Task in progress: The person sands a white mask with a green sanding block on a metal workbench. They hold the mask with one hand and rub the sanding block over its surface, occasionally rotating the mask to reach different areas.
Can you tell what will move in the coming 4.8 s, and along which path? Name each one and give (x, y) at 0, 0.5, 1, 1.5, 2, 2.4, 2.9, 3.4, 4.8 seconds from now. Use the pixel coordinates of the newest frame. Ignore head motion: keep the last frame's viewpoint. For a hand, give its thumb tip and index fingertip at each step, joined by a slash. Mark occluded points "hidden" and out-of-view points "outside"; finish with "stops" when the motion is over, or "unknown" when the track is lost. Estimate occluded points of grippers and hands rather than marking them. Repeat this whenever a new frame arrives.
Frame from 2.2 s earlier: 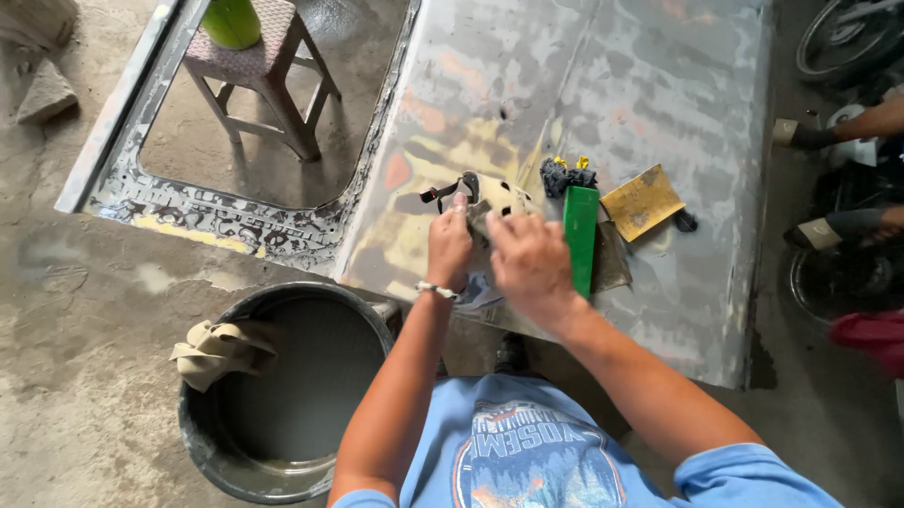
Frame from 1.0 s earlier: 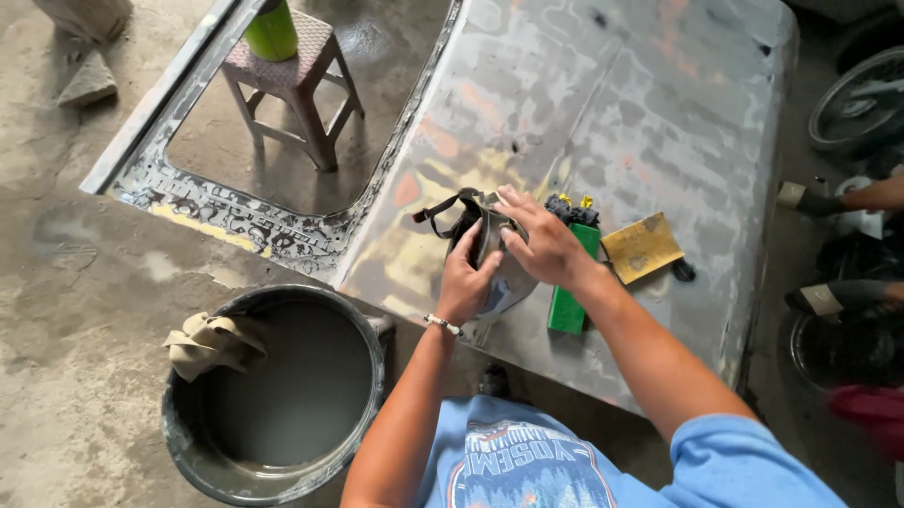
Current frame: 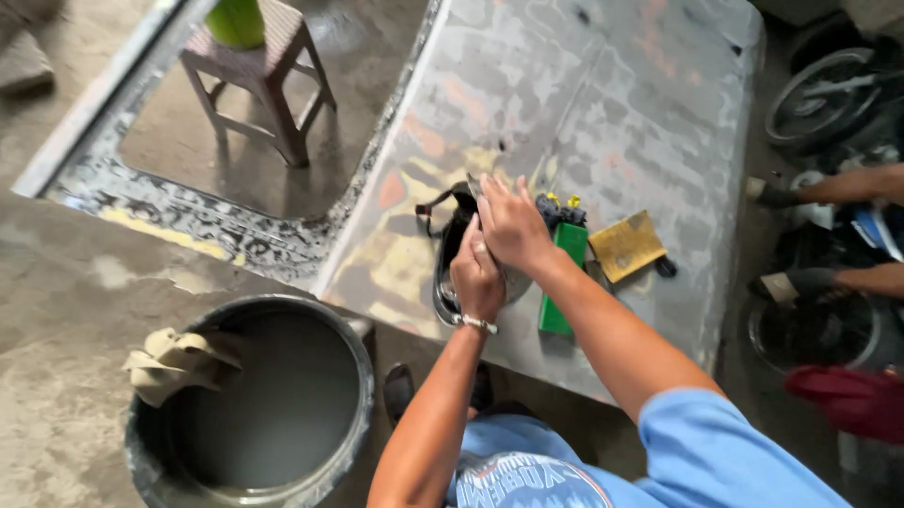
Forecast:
cream helmet-like mask with black straps: (483, 251) (479, 228) (484, 220) (477, 221) (483, 238) (485, 233) (482, 238) (494, 256) (494, 275)
small gray sandpaper piece: (476, 190) (466, 204) (477, 209) (470, 191) (476, 178) (478, 203) (466, 217) (487, 192) hidden
left hand: (477, 234)/(477, 216) (460, 217)/(467, 199) (465, 199)/(477, 182) (460, 197)/(474, 184) (466, 197)/(476, 182) (471, 220)/(482, 202) (464, 239)/(471, 216) (479, 240)/(481, 217) (493, 247)/(489, 232)
right hand: (480, 211)/(485, 186) (476, 229)/(475, 194) (482, 240)/(484, 203) (479, 215)/(481, 182) (475, 197)/(486, 167) (486, 224)/(488, 196) (471, 245)/(474, 209) (493, 219)/(499, 193) (492, 219)/(492, 196)

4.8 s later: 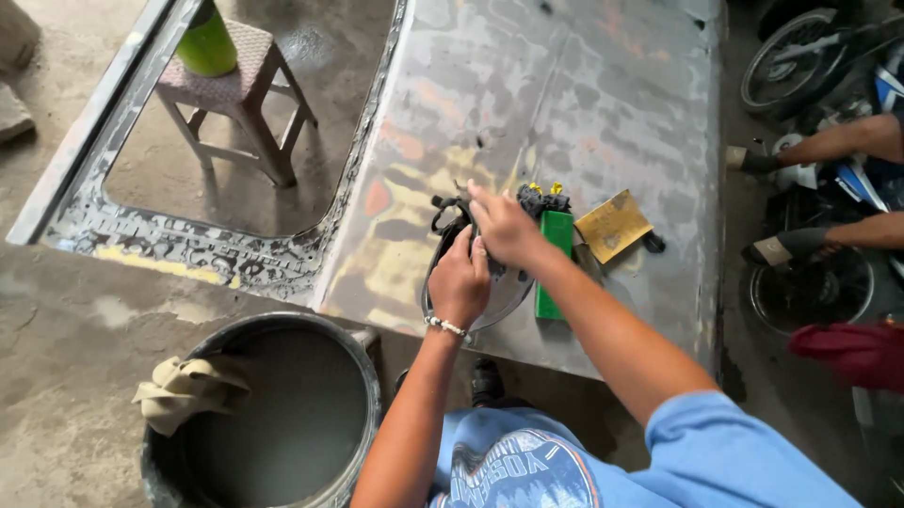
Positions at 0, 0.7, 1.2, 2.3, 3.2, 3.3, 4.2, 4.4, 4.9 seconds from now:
cream helmet-like mask with black straps: (483, 268) (476, 234) (466, 229) (468, 224) (454, 233) (459, 233) (452, 237) (443, 239) (391, 257)
green sanding block: (554, 265) (554, 266) (504, 261) (549, 239) (520, 245) (519, 250) (521, 259) (520, 255) (456, 281)
small gray sandpaper piece: hidden (445, 242) (447, 243) (466, 227) (452, 219) (459, 214) (469, 220) stops
left hand: (479, 241)/(474, 227) (450, 227)/(444, 213) (435, 222)/(431, 213) (452, 211)/(463, 209) (443, 217)/(448, 222) (453, 216)/(458, 221) (456, 227)/(446, 213) (436, 223)/(432, 211) (396, 260)/(390, 248)
right hand: (476, 214)/(474, 192) (529, 260)/(574, 235) (487, 250)/(499, 229) (531, 251)/(529, 194) (485, 242)/(513, 174) (485, 241)/(509, 183) (480, 252)/(496, 186) (488, 239)/(492, 180) (415, 274)/(418, 197)

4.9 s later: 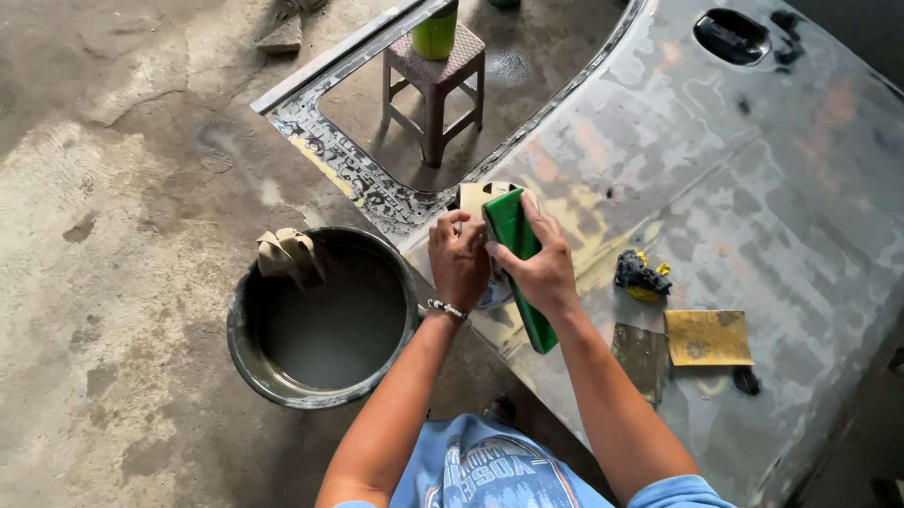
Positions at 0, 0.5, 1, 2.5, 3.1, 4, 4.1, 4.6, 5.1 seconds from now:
cream helmet-like mask with black straps: (480, 233) (467, 204) (529, 219) (601, 226) (578, 218) (537, 242) (542, 244) (552, 243) (540, 240)
green sanding block: (520, 271) (485, 253) (573, 268) (600, 265) (582, 268) (570, 264) (582, 266) (590, 249) (567, 226)
yellow and black rag: (643, 275) (643, 275) (643, 275) (655, 204) (558, 188) (590, 164) (605, 161) (653, 158) (498, 181)
left hand: (483, 238)/(484, 225) (470, 245)/(474, 222) (536, 248)/(528, 226) (687, 174)/(679, 177) (577, 199)/(561, 161) (602, 179)/(597, 168) (625, 172)/(600, 161) (663, 160)/(640, 161) (501, 153)/(516, 167)
right hand: (491, 250)/(527, 193) (465, 250)/(482, 190) (557, 243)/(584, 190) (541, 257)/(564, 209) (539, 256)/(546, 215) (530, 219)/(545, 187) (543, 212)/(548, 189) (557, 205)/(567, 171) (528, 211)/(568, 163)

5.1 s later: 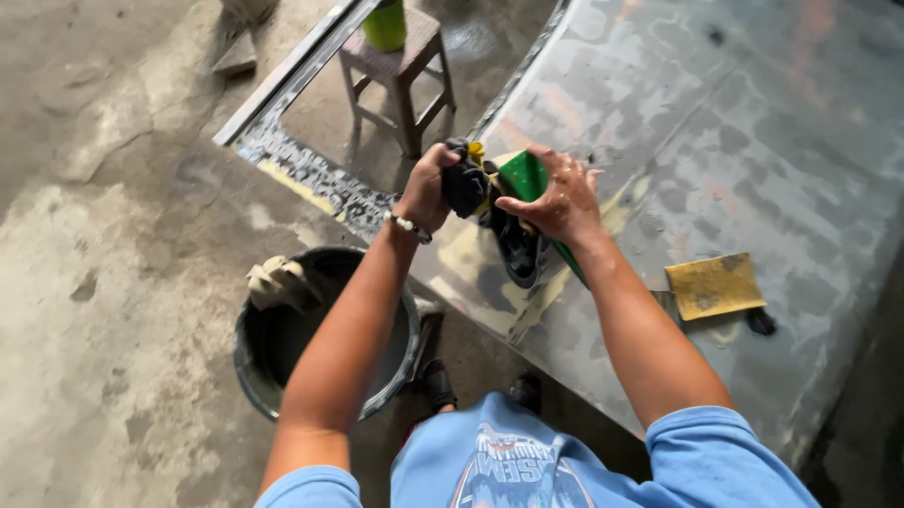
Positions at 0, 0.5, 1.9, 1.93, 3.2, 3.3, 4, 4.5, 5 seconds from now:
cream helmet-like mask with black straps: (520, 233) (489, 221) (531, 249) (533, 250) (500, 253) (499, 255) (501, 257) (525, 250) (511, 242)
green sanding block: (544, 214) (521, 227) (573, 250) (576, 251) (548, 259) (552, 259) (549, 264) (568, 265) (547, 272)
yellow and black rag: (468, 179) (355, 311) (542, 170) (545, 171) (354, 318) (372, 315) (420, 271) stops
left hand: (463, 152)/(482, 163) (351, 289)/(350, 286) (582, 183)/(543, 185) (582, 185)/(544, 187) (368, 318)/(349, 312) (369, 305)/(361, 312) (501, 222)/(492, 221) (520, 208)/(530, 222) (501, 198)/(515, 211)
right hand: (502, 206)/(533, 149) (488, 207)/(503, 157) (521, 205)/(529, 179) (522, 208)/(529, 183) (510, 233)/(528, 179) (515, 235)/(533, 180) (518, 233)/(541, 183) (543, 228)/(543, 208) (515, 226)/(537, 187)

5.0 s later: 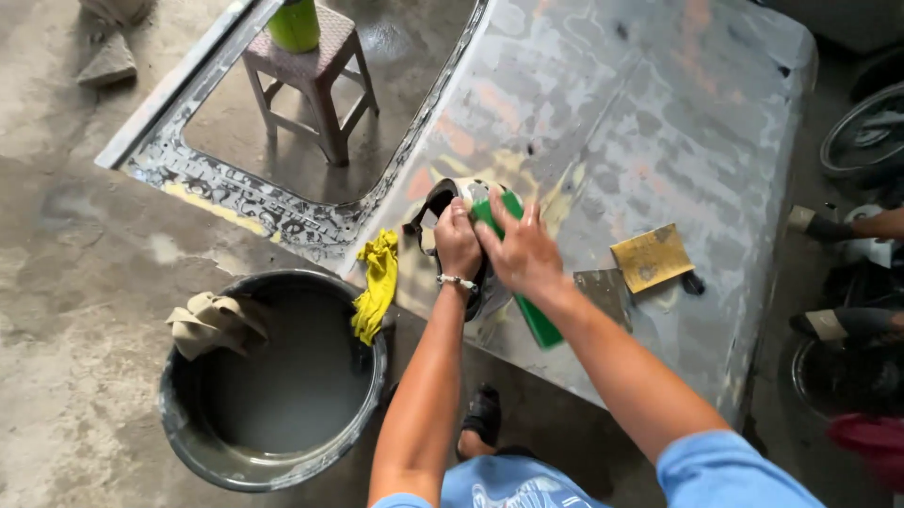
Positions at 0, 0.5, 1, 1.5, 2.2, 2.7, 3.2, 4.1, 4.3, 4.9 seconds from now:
cream helmet-like mask with black straps: (473, 243) (476, 238) (479, 246) (493, 249) (506, 262) (509, 261) (520, 252) stops
green sanding block: (517, 270) (515, 277) (513, 240) (549, 279) (554, 241) (573, 224) (573, 230) (582, 236) (587, 250) (581, 234)
left hand: (458, 199)/(472, 211) (460, 196)/(475, 210) (470, 211)/(481, 212) (488, 200)/(496, 212) (494, 232)/(486, 216) (493, 221)/(491, 197) (505, 216)/(508, 192) (547, 242)/(519, 198) (555, 243)/(527, 209) (538, 226)/(522, 214)
right hand: (479, 227)/(495, 184) (479, 231)/(494, 190) (476, 198)/(493, 160) (515, 251)/(529, 205) (512, 213)/(516, 170) (523, 229)/(515, 185) (531, 211)/(537, 166) (541, 210)/(548, 169) (543, 227)/(542, 185) (539, 211)/(542, 172)

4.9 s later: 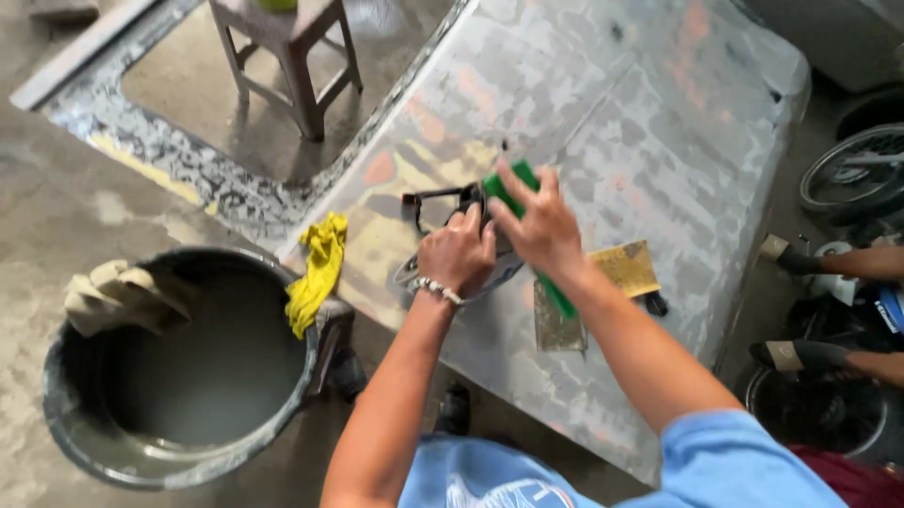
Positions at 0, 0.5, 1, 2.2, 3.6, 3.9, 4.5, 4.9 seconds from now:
cream helmet-like mask with black straps: (473, 251) (466, 252) (468, 253) (472, 250) (458, 251) (454, 262) (447, 252) (436, 252)
green sanding block: (535, 240) (528, 247) (525, 243) (528, 239) (521, 273) (519, 277) (531, 261) (531, 268)
left hand: (491, 226)/(477, 211) (473, 214)/(470, 216) (478, 223)/(473, 229) (481, 228)/(475, 212) (470, 219)/(466, 207) (463, 230)/(452, 220) (468, 245)/(461, 225) (452, 246)/(448, 224)
right hand: (493, 210)/(501, 167) (482, 217)/(486, 172) (478, 216)/(481, 170) (495, 203)/(504, 163) (479, 230)/(496, 184) (483, 234)/(501, 187) (470, 243)/(499, 194) (466, 249)/(476, 200)

